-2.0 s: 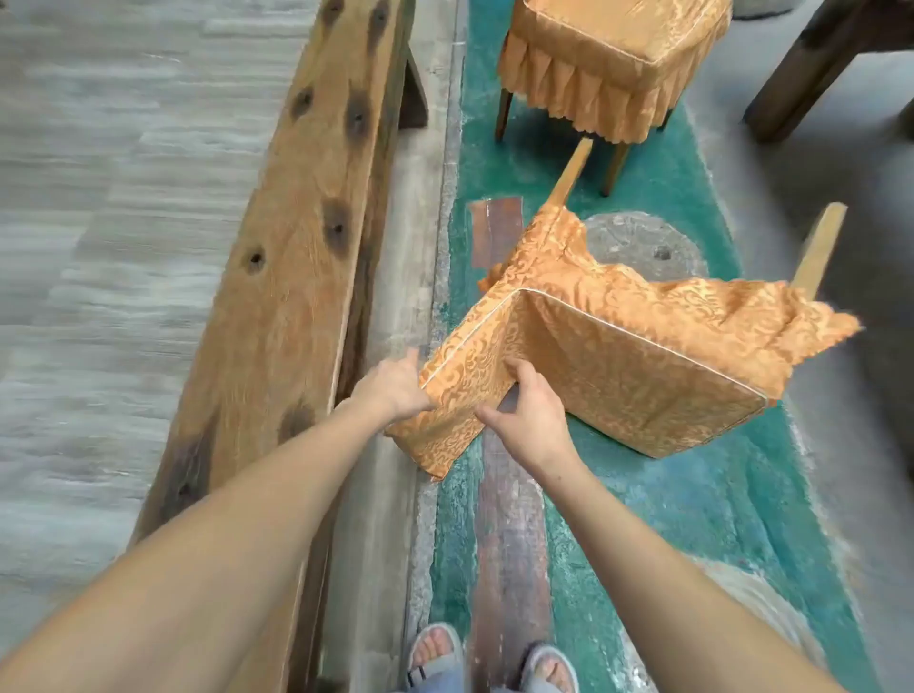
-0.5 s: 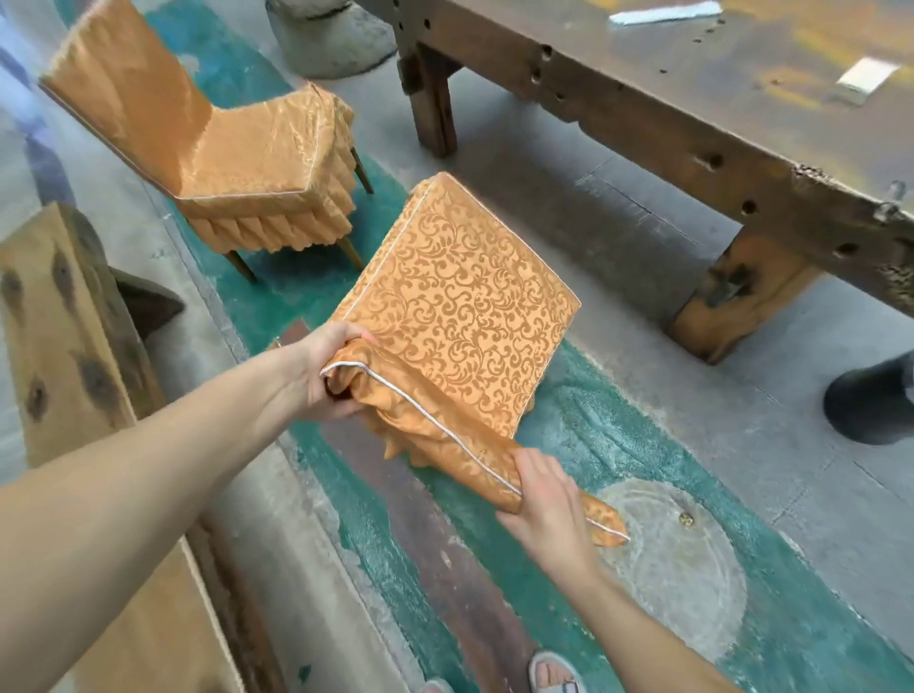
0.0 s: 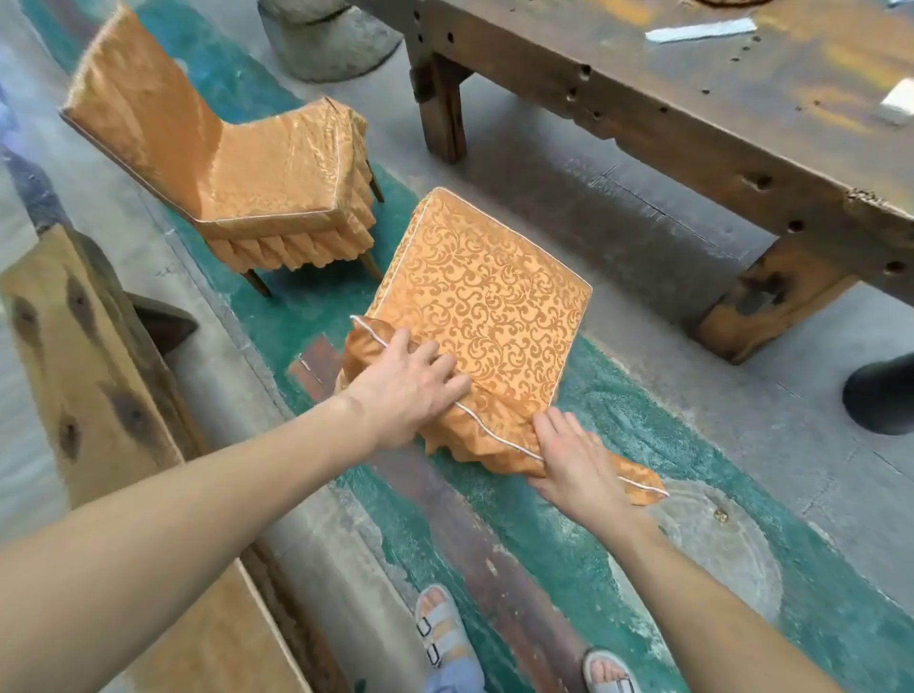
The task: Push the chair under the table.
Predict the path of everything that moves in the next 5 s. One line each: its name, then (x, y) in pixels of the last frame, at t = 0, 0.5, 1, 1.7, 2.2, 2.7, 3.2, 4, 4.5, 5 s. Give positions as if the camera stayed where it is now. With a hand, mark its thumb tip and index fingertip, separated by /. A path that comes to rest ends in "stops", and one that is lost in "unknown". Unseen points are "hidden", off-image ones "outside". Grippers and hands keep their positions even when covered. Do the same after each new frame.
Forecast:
chair with orange cover: (471, 343) (444, 322) (475, 256) (553, 247) (583, 230) (614, 221) (657, 189) (663, 194) (465, 115) (465, 115)
left hand: (416, 418)/(450, 380) (370, 379)/(390, 353) (403, 270)/(420, 255) (456, 227)/(473, 212) (505, 187)/(532, 176) (559, 146)/(587, 137) (616, 108)/(648, 90) (636, 122)/(660, 88) (424, 29)/outside outside
right hand: (526, 483)/(535, 444) (498, 452)/(518, 421) (524, 335)/(542, 311) (541, 307)/(569, 275) (619, 266)/(622, 231) (678, 221)/(671, 189) (734, 164)/(736, 133) (737, 168)/(744, 135) (534, 125)/(557, 82) (97, 24)/outside

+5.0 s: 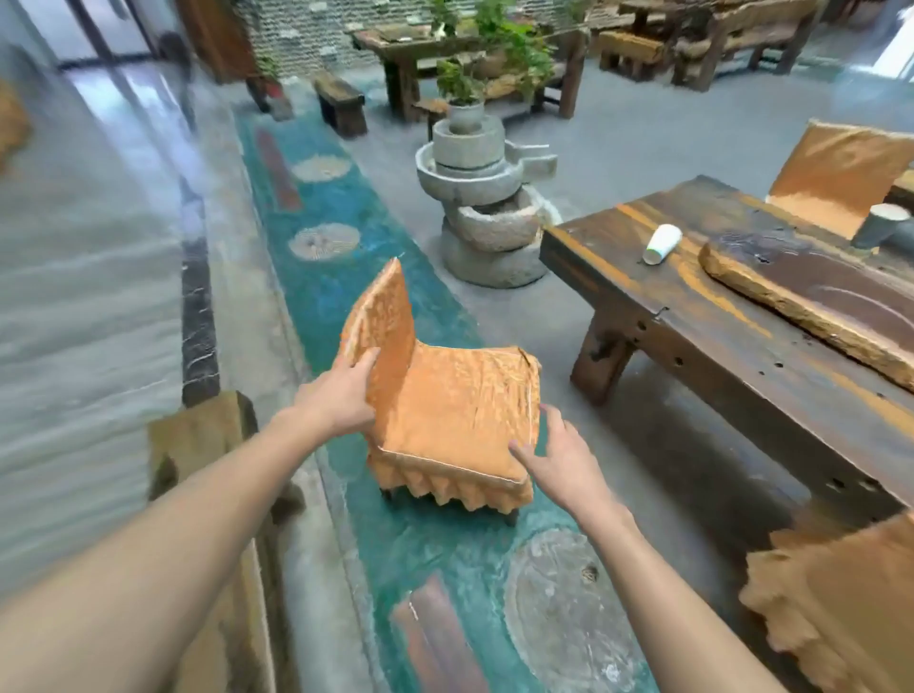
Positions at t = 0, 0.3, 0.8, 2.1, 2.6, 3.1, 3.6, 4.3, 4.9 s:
chair with orange cover: (436, 400) (436, 400) (436, 400) (435, 392) (517, 417) (614, 441) (663, 439) (700, 439) (729, 462)
left hand: (371, 413)/(376, 347) (284, 370)/(296, 318) (317, 311)/(339, 281) (379, 313)/(397, 329) (452, 355)/(466, 365) (571, 357)/(594, 359) (646, 357)/(672, 355) (684, 355)/(709, 357) (683, 352)/(714, 351)
right hand: (511, 445)/(542, 409) (373, 397)/(408, 372) (347, 335)/(377, 331) (362, 365)/(377, 343) (468, 412)/(477, 390) (621, 439)/(626, 413) (728, 424)/(727, 397) (769, 423)/(767, 394) (767, 425)/(772, 402)

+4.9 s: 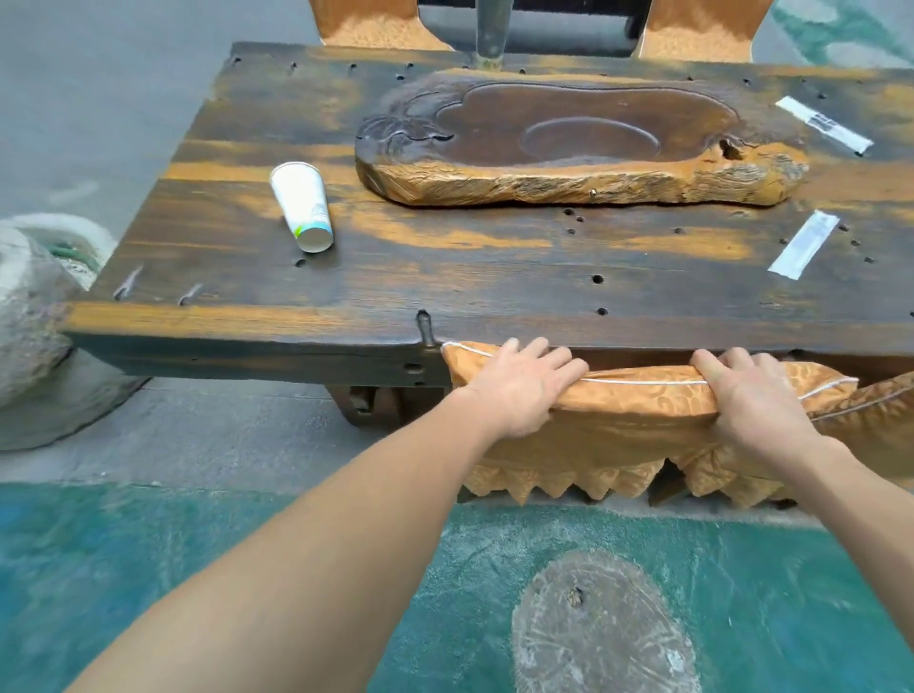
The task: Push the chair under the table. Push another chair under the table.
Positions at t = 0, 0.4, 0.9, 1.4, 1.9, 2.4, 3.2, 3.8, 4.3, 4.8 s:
chair with orange cover: (628, 421) (605, 426) hidden hidden hidden hidden hidden hidden (623, 427) (623, 427)
left hand: (545, 405)/(582, 365) (329, 408)/(390, 354) outside outside outside outside outside outside outside outside
right hand: (727, 416)/(698, 374) (461, 397)/(471, 357) (109, 267)/(146, 237) (49, 5)/outside outside outside outside outside outside outside

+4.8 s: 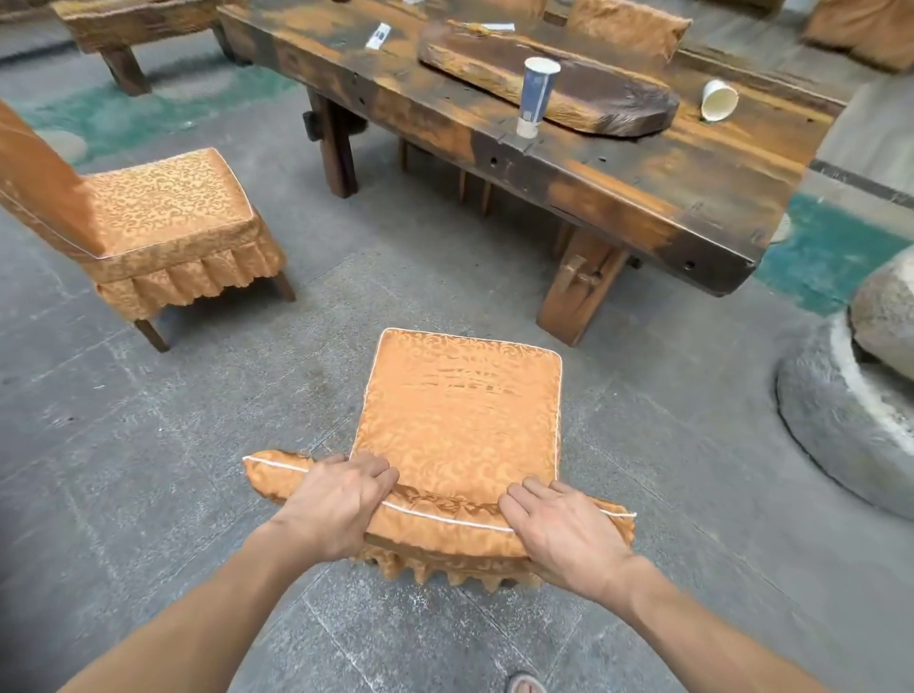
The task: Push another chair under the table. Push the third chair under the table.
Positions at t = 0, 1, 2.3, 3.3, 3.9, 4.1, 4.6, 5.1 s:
chair with orange cover: (457, 457) (478, 350) (487, 228) (494, 201) (406, 182) stops
left hand: (363, 516)/(381, 495) (462, 358)/(476, 342) (446, 158)/(453, 147) (458, 128)/(473, 119) (394, 125)/(426, 104) (315, 87)/(342, 66) outside outside
right hand: (534, 566)/(515, 523) (583, 351)/(584, 327) (516, 197)/(523, 170) (522, 157)/(529, 147) (455, 148)/(488, 124) (396, 111)/(416, 86) (85, 24)/(115, 6) outside

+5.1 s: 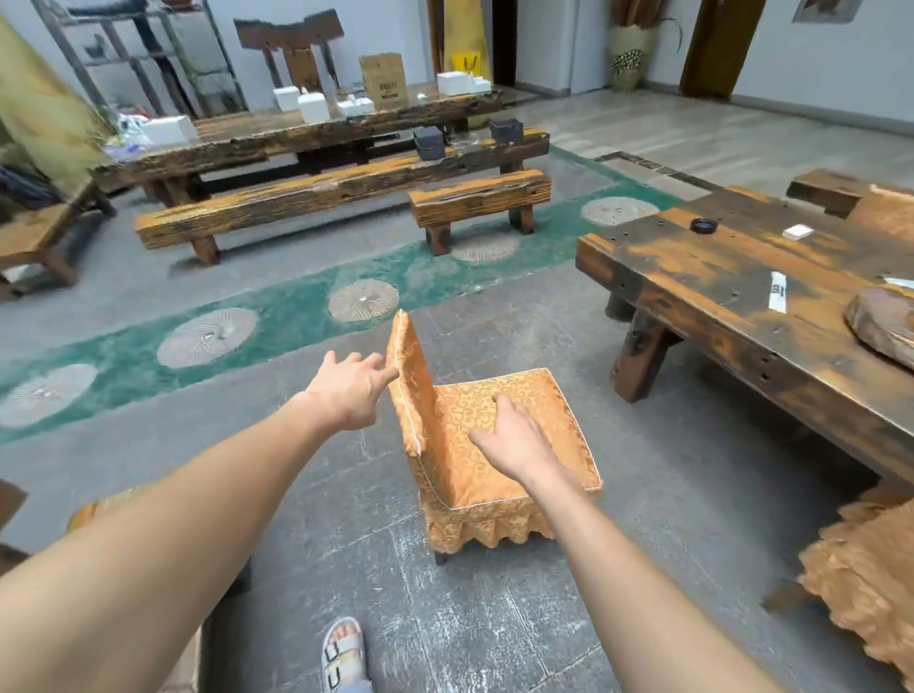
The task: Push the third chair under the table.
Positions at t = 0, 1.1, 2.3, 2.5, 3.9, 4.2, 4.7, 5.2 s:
chair with orange cover: (478, 443) (459, 398) (467, 394) (485, 393) (671, 390) (678, 390) (680, 381) (725, 387)
left hand: (366, 405)/(396, 372) (394, 351)/(428, 349) (397, 357)/(417, 366) (422, 362)/(442, 369) (628, 357)/(651, 361) (639, 357)/(659, 364) (654, 334)/(676, 340) (706, 338)/(725, 340)
right hand: (472, 428)/(498, 401) (398, 422)/(428, 398) (406, 418)/(416, 402) (437, 426)/(449, 406) (689, 415)/(694, 393) (700, 429)/(705, 405) (726, 390)/(719, 371) (785, 386)/(774, 366)

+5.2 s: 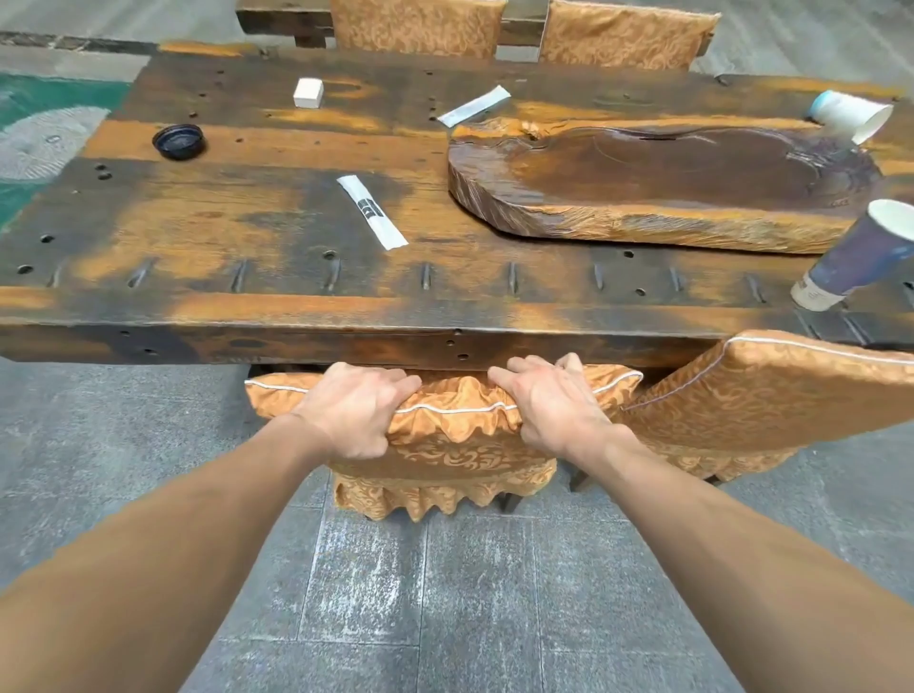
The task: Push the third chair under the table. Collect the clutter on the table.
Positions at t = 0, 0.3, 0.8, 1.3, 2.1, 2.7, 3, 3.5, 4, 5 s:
chair with orange cover: (450, 436) (447, 398) (432, 395) (437, 397) (421, 409) stops
white paper wrapper with black print: (371, 212) (371, 212) (371, 212) (371, 212) (371, 212) (371, 212) (371, 212) (362, 196) (250, 182) outside
left hand: (378, 423)/(405, 396) (386, 382)/(402, 358) (359, 372)/(377, 339) (372, 371)/(371, 334) (210, 383)/(174, 257) outside (88, 160)/(93, 126) (207, 111)/(212, 120) (157, 113)/(161, 127) outside
right hand: (534, 414)/(497, 390) (524, 372)/(490, 346) (503, 372)/(478, 344) (496, 375)/(483, 333) (372, 347)/(400, 269) (181, 280)/(237, 247) (276, 218)/(309, 211) (362, 210)/(381, 205) (243, 191)/(245, 187) (93, 131)/(74, 136)

